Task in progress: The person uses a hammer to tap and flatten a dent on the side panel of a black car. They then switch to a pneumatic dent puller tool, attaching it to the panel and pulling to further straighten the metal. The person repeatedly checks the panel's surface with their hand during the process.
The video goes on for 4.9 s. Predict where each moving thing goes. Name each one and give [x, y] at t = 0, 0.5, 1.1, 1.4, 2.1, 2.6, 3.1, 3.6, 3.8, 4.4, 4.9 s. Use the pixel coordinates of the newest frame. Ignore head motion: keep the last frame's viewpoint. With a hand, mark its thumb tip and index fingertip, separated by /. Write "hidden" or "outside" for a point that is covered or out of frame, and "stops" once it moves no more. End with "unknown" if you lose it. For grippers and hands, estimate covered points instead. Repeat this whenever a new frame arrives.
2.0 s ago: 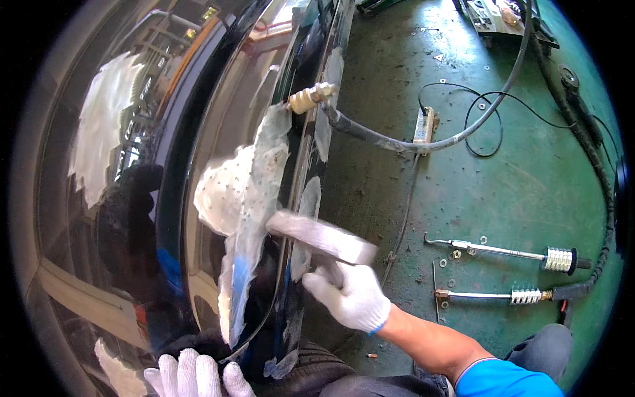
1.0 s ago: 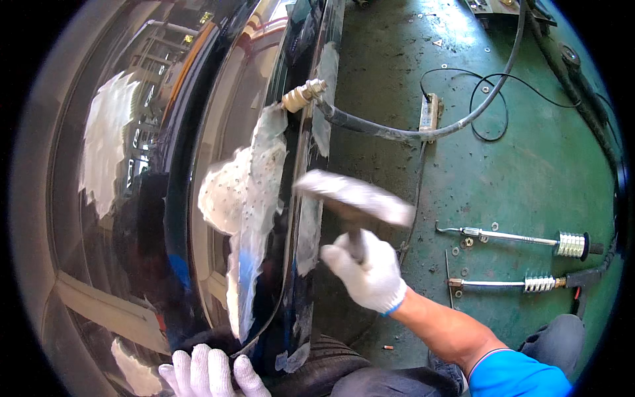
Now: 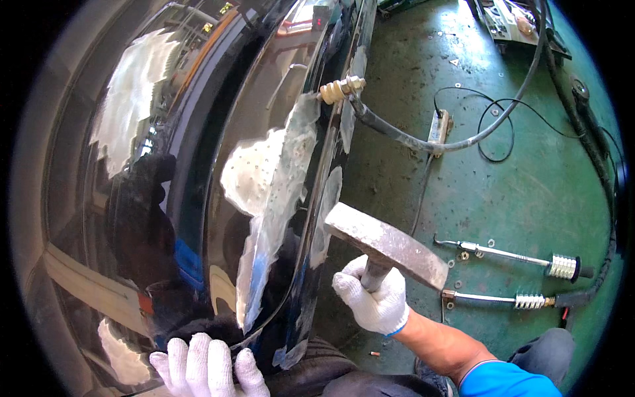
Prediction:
steel body hammer: [379, 261] [358, 247] [355, 247] [343, 240] [393, 201] [380, 211] [351, 237] [343, 243] [342, 242] [362, 243] [341, 288]
left hand: [236, 360]/[212, 344] [238, 359]/[214, 343] [244, 351]/[220, 342] [245, 350]/[219, 344] [298, 280]/[286, 233] [283, 299]/[272, 250] [286, 327]/[265, 291] [295, 329]/[277, 297] [296, 329]/[278, 297] [297, 343]/[279, 316] [295, 348]/[276, 320]
right hand: [330, 281]/[331, 254] [327, 270]/[328, 236] [327, 268]/[338, 258] [324, 263]/[337, 255] [382, 239]/[378, 214] [380, 248]/[392, 202] [327, 265]/[333, 249] [315, 269]/[321, 249] [311, 267]/[321, 251] [338, 275]/[354, 248] [326, 309]/[323, 285]

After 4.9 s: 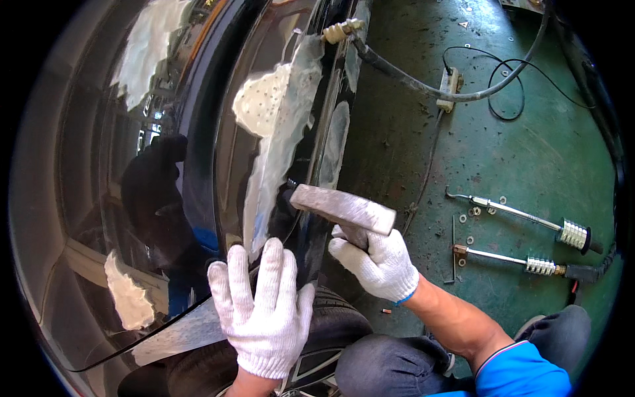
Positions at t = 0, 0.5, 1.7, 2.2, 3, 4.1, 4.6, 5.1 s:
steel body hammer: [350, 225] [383, 247] [327, 251] [321, 212] [357, 178] [383, 297] [323, 284] [314, 285]
left hand: [304, 291]/[285, 258] [308, 293]/[285, 264] [298, 294]/[278, 275] [297, 292]/[280, 274] [291, 304]/[277, 272] [289, 277]/[310, 209] [299, 321]/[320, 287] [312, 316]/[329, 289]
right hand: [335, 247]/[332, 222] [328, 269]/[328, 242] [322, 265]/[327, 246] [321, 236]/[332, 222] [346, 196]/[354, 193] [355, 300]/[340, 326] [280, 283]/[283, 299] [267, 285]/[261, 303]

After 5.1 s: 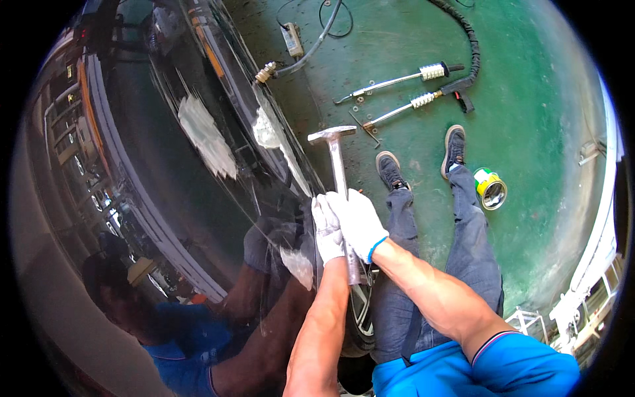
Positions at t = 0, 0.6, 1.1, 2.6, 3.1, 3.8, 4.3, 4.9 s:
steel body hammer: [340, 181] [335, 194] [334, 181] [320, 167] [343, 143] [317, 161] [314, 161] [328, 139]
left hand: [337, 217]/[331, 197] [331, 216]/[323, 201] [313, 202]/[317, 192] [306, 195]/[315, 193] [321, 185]/[327, 178] [308, 195]/[317, 193] [304, 194]/[313, 192] [316, 186]/[316, 191]
right hand: [327, 197]/[328, 211] [324, 203]/[326, 217] [319, 195]/[317, 213] [308, 180]/[315, 200] [324, 154]/[326, 176] [305, 175]/[314, 188] [301, 174]/[307, 194] [313, 147]/[314, 166]

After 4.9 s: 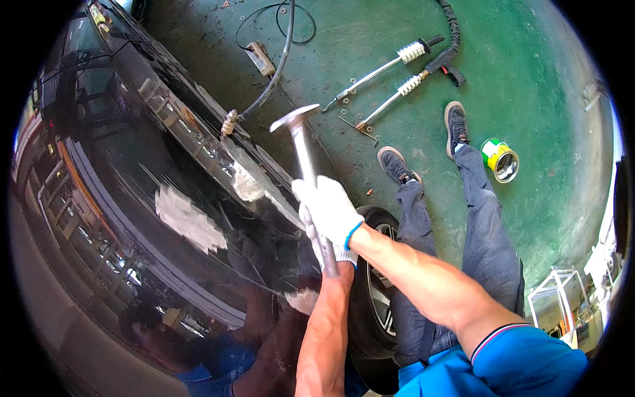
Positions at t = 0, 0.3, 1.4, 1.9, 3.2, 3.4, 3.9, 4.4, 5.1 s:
steel body hammer: [309, 173] [306, 164] [312, 154] [299, 154] [344, 150] [385, 139] [368, 188] [345, 195] [321, 195]
left hand: [317, 209]/[319, 212] [315, 217]/[322, 205] [316, 217]/[318, 206] [324, 223]/[330, 210] [309, 191]/[300, 186] [268, 162]/[244, 141] [324, 227]/[296, 196] [318, 220]/[290, 191] [335, 245]/[317, 221]
right hand: [294, 187]/[302, 204] [292, 173]/[298, 194] [288, 171]/[295, 191] [279, 173]/[286, 192] [335, 157]/[337, 175] [375, 143]/[376, 161] [363, 202]/[370, 215] [337, 213]/[348, 219] [315, 211]/[329, 211]

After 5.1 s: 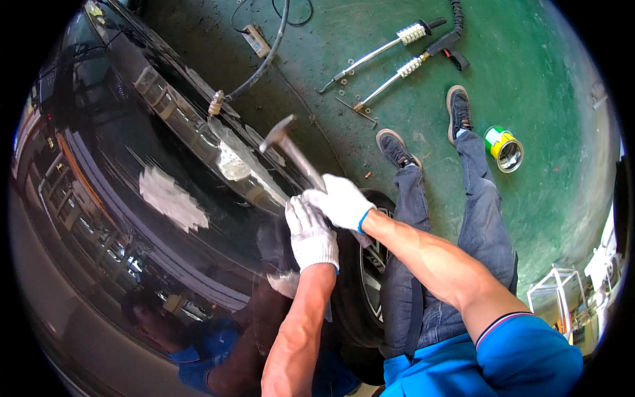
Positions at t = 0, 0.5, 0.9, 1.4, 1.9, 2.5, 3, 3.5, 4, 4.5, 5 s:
steel body hammer: [312, 176] [306, 181] [312, 169] [312, 177] [313, 192] [330, 192] [351, 172] [324, 188] [324, 199] [326, 207] [343, 205]
left hand: [327, 228]/[309, 202] [326, 225]/[308, 202] [326, 229]/[311, 206] [331, 235]/[316, 211] [332, 236]/[316, 212] [298, 214]/[287, 202] [311, 208]/[284, 176] [329, 226]/[315, 204] [349, 224]/[338, 205] [336, 230]/[347, 215] [354, 225]/[348, 209]
right hand: [304, 192]/[320, 193] [302, 196]/[317, 195] [300, 197]/[315, 196] [305, 203]/[320, 201] [312, 213]/[326, 210] [327, 207]/[342, 217] [347, 187]/[359, 200] [325, 204]/[336, 204] [323, 212]/[334, 215] [324, 221]/[337, 235] [340, 218]/[347, 228]

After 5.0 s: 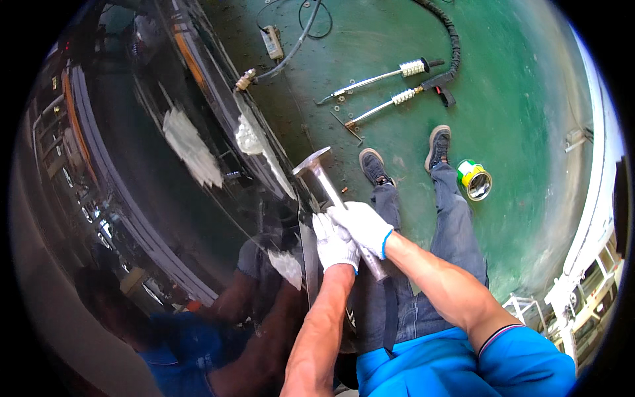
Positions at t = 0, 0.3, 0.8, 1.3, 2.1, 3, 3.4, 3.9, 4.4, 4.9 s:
steel body hammer: [335, 200] [371, 185] [348, 178] [311, 191] [299, 194] [298, 185] [290, 178] [292, 183] [316, 140] [285, 154]
left hand: [337, 225]/[333, 210] [305, 209]/[296, 187] [278, 175]/[260, 141] [281, 213]/[267, 175] [257, 176]/[249, 136] [259, 173]/[252, 135] [250, 171]/[249, 132] [324, 235]/[307, 227] [333, 185]/[312, 173] [309, 187]/[283, 196]
right hand: [332, 211]/[334, 223] [361, 193]/[366, 206] [347, 186]/[353, 192] [312, 199]/[320, 201] [301, 202]/[310, 203] [297, 194]/[308, 194] [292, 186]/[304, 187] [295, 192]/[305, 190] [319, 154]/[324, 151] [294, 162]/[294, 155]

